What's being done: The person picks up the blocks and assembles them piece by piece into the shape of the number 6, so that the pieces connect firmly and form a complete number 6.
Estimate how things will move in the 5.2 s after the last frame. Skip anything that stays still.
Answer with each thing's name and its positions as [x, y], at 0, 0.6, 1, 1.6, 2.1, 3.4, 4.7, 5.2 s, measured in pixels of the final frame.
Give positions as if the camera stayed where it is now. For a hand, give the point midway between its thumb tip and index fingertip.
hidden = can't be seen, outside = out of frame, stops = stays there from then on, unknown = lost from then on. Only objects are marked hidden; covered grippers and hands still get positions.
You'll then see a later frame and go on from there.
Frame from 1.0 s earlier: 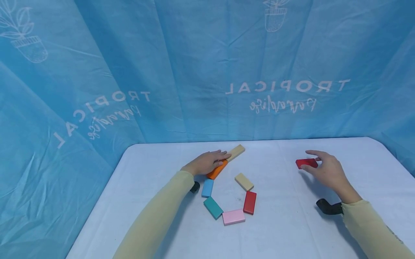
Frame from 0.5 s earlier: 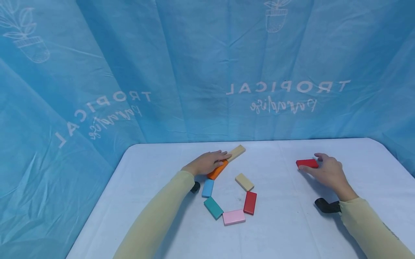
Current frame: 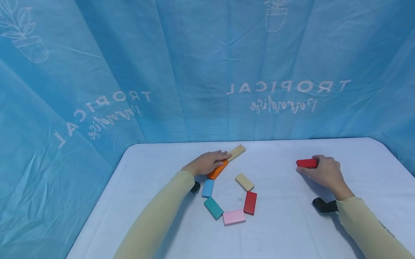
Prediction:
red rectangular block: [307, 164] [303, 163] [295, 160] [281, 161] [265, 164] [236, 172] [226, 176] [223, 179]
right hand: [303, 165] [299, 164] [289, 161] [274, 162] [261, 164] [231, 173] [221, 178] [219, 181]

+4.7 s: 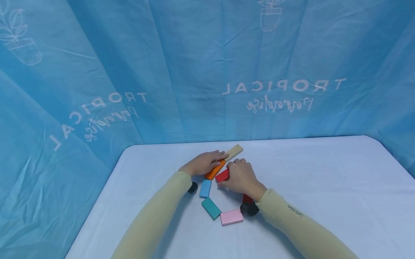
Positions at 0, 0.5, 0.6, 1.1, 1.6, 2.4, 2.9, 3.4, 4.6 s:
right hand: [219, 178] [217, 181] [217, 181] [217, 179] [218, 176] [237, 175] [238, 180] [238, 180] [245, 196]

